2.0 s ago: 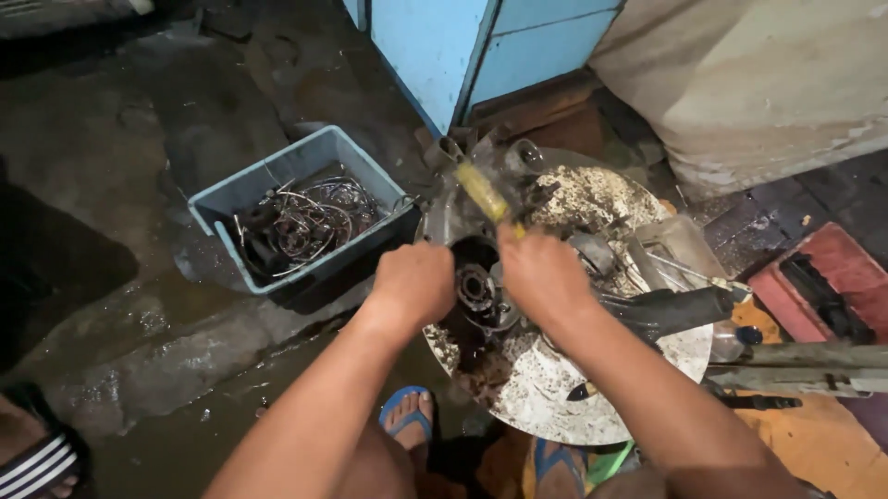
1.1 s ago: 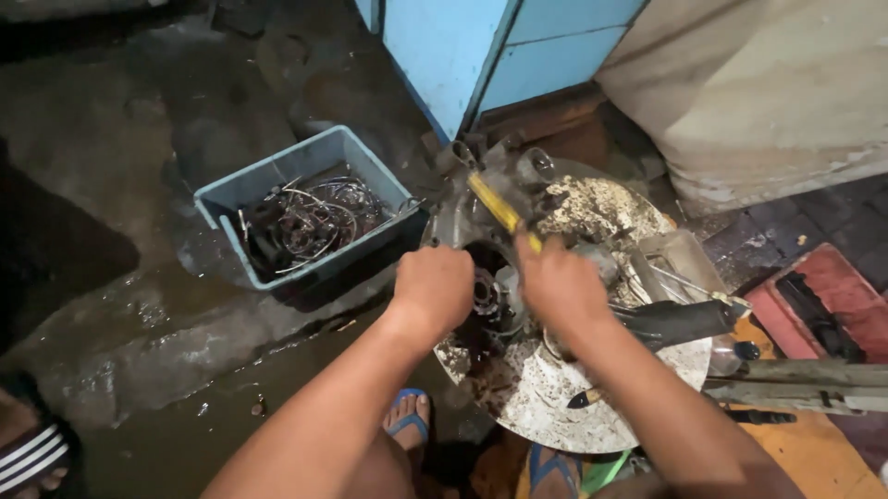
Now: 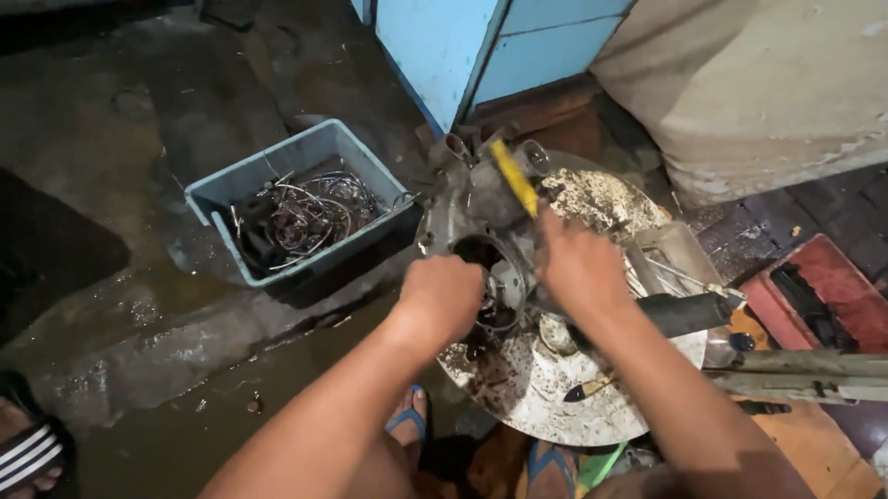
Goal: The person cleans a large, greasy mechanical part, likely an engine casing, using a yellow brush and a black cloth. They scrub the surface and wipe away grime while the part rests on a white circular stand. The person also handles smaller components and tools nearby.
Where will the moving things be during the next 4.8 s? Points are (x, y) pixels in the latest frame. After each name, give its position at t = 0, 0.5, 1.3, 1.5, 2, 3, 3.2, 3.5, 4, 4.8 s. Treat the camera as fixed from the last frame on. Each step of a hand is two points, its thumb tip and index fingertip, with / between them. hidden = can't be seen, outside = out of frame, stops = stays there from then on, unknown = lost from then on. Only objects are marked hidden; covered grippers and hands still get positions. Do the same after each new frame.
grey metal engine casing: (513, 241) (505, 250) (497, 236) (484, 233) (491, 236) (504, 238) (497, 235) (501, 239) (500, 270) (505, 236)
yellow-handled wire brush: (527, 194) (441, 195) (441, 179) (419, 185) (440, 178) (442, 203) (444, 199) (438, 218) (423, 218) (447, 226)
left hand: (460, 291)/(456, 302) (483, 312)/(478, 309) (493, 304)/(498, 308) (494, 297)/(501, 303) (497, 293)/(491, 302) (493, 298)/(490, 306) (508, 309)/(493, 305) (523, 309)/(515, 308) (486, 325)/(496, 336) (555, 430)/(514, 357)
right hand: (541, 271)/(543, 218) (461, 194)/(472, 197) (452, 165)/(472, 169) (430, 162)/(447, 169) (445, 133)/(460, 131) (457, 212)/(479, 202) (464, 197)/(492, 194) (468, 217)/(487, 216) (446, 224)/(452, 220) (470, 247)/(466, 228)

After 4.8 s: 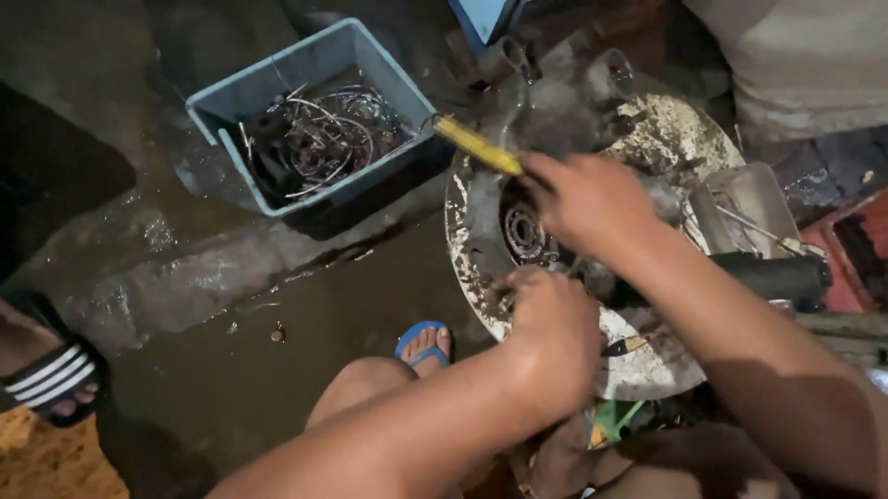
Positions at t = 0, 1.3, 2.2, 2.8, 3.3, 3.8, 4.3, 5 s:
grey metal engine casing: (566, 173) (593, 197) (580, 193) (581, 199) (586, 194) (586, 197) (591, 195) (597, 201)
yellow-handled wire brush: (499, 159) (609, 264) (654, 223) (662, 251) (649, 228) (668, 250) (720, 273) (599, 241)
left hand: (606, 391)/(563, 310) (500, 211)/(492, 214) (501, 191)/(500, 206) (499, 190)/(499, 207) (499, 190)/(502, 206) (504, 187)/(507, 203) (496, 196)/(500, 202) (496, 187)/(497, 198)
right hand: (526, 186)/(521, 163) (606, 308)/(605, 290) (683, 290)/(679, 258) (712, 302)/(682, 261) (685, 279)/(679, 249) (700, 269)/(708, 263) (792, 318)/(757, 311) (595, 281)/(594, 271)

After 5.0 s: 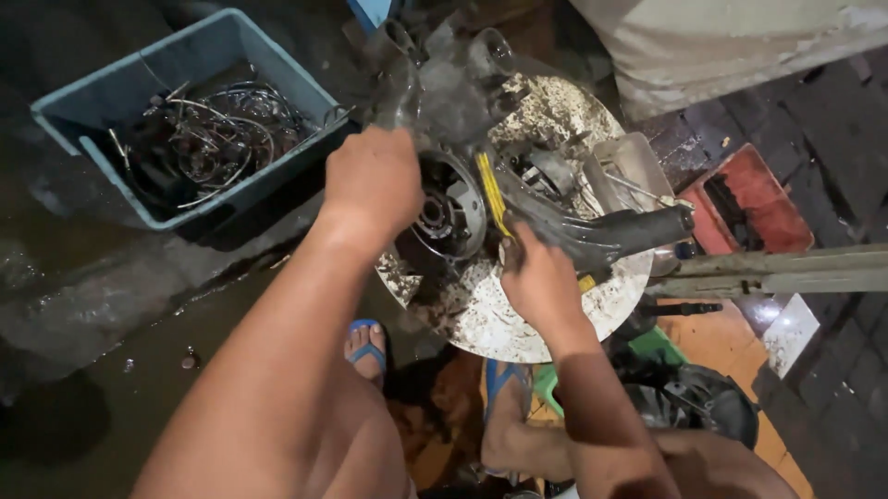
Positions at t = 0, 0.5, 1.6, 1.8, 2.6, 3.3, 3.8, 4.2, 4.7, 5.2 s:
grey metal engine casing: (488, 172) (478, 170) (483, 170) (474, 175) (474, 172) (477, 169) (474, 169) (475, 176) (477, 174) (469, 175)
yellow-handled wire brush: (498, 211) (441, 225) (480, 170) (507, 219) (497, 158) (497, 187) (537, 200) (556, 210) (539, 191) (542, 202)
left hand: (390, 166)/(393, 178) (390, 180)/(375, 178) (388, 180)/(385, 191) (397, 187)/(383, 188) (389, 180)/(385, 187) (395, 179)/(391, 193) (395, 190)/(387, 190) (401, 189)/(388, 180) (426, 197)/(430, 157) (429, 197)/(430, 166)
right hand: (498, 249)/(498, 241) (463, 262)/(453, 254) (505, 220)/(490, 183) (523, 263)/(516, 242) (489, 184)/(481, 177) (489, 248)/(491, 213) (565, 251)/(547, 222) (582, 254)/(574, 235) (570, 250)/(555, 222) (574, 247)/(565, 225)

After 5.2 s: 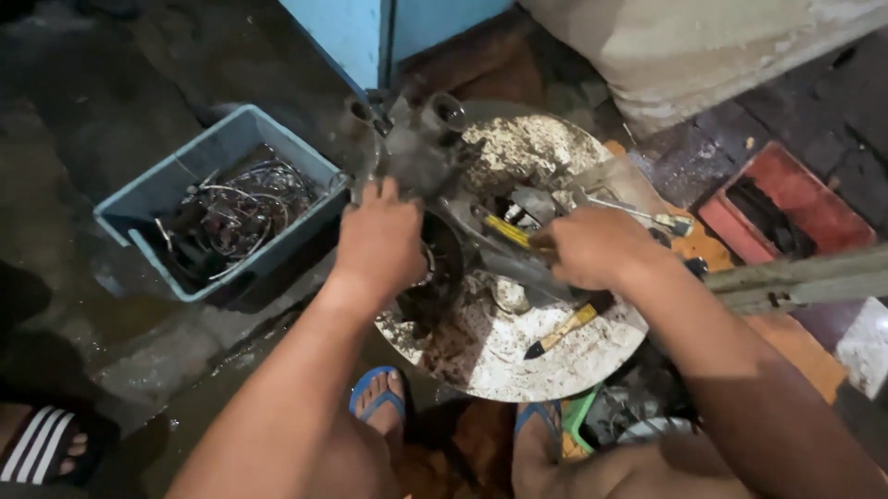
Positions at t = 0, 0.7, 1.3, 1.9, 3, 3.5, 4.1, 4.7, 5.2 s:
yellow-handled wire brush: (520, 238) (549, 254) (490, 258) (528, 292) (585, 325) (581, 323) (568, 330) (558, 344) (559, 373)
left hand: (409, 247)/(410, 218) (399, 249)/(395, 216) (427, 259)/(426, 257) (441, 275)/(437, 269) (530, 359)/(522, 360) (511, 330)/(505, 331) stops
right hand: (556, 280)/(549, 258) (588, 315)/(574, 283) (514, 320)/(502, 280) (564, 333)/(555, 322) (577, 365)/(578, 370) (572, 355)/(573, 355) (582, 351)/(581, 322) (581, 339)/(568, 329) (579, 341)/(570, 312)

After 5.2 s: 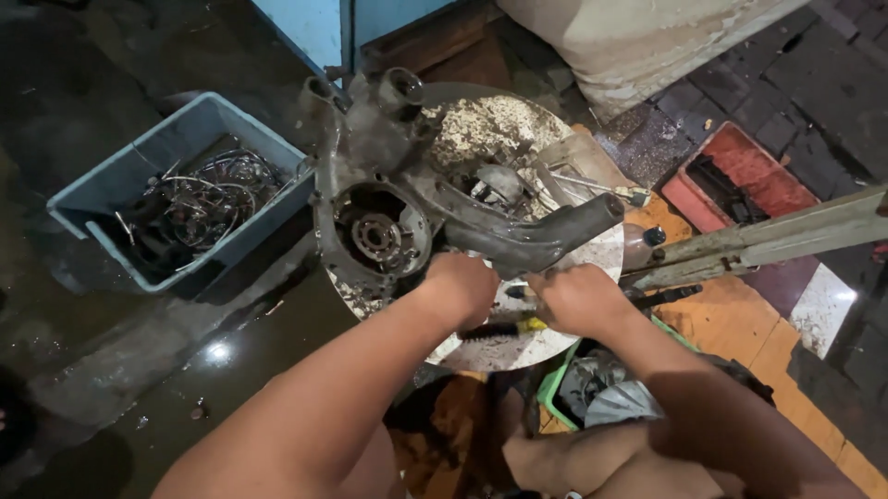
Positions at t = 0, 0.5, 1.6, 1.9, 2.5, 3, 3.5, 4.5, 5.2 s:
small black-tipped paintbrush: (527, 291) (527, 197) (418, 155) (419, 156) (415, 154) (469, 149) (466, 146) (360, 148) (399, 181)
left hand: (476, 301)/(471, 297) (474, 315)/(473, 316) (452, 315)/(452, 316) (455, 312)/(453, 314) (451, 311)/(451, 309) (446, 311)/(446, 309) (440, 314)/(441, 314) (448, 306)/(448, 307) (444, 316)/(445, 310)
right hand: (544, 308)/(535, 282) (537, 211)/(538, 202) (484, 201)/(475, 201) (481, 202)/(472, 200) (473, 198)/(479, 206) (514, 187)/(527, 190) (515, 185)/(522, 185) (435, 187)/(431, 176) (473, 216)/(473, 216)

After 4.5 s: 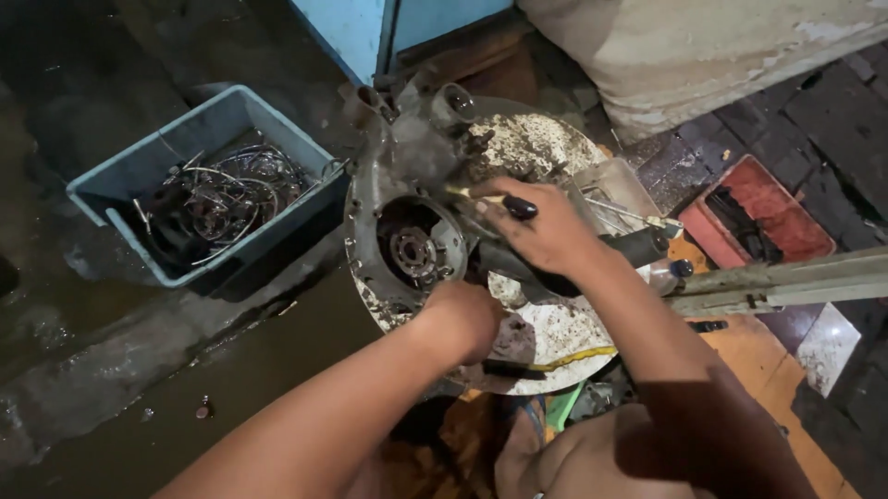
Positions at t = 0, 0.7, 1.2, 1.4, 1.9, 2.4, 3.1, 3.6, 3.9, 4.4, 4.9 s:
small black-tipped paintbrush: (488, 200) (523, 230) (524, 240) (548, 219) (533, 205) (522, 204) (518, 201) (521, 204) (523, 202) (526, 197) (528, 195)
right hand: (487, 212)/(482, 200) (518, 243)/(516, 242) (515, 249)/(508, 252) (533, 224)/(534, 221) (529, 213)/(529, 213) (521, 201)/(516, 206) (517, 220)/(526, 215) (511, 215)/(510, 212) (513, 219)/(508, 219) (523, 198)/(517, 200) (523, 194)/(518, 202)

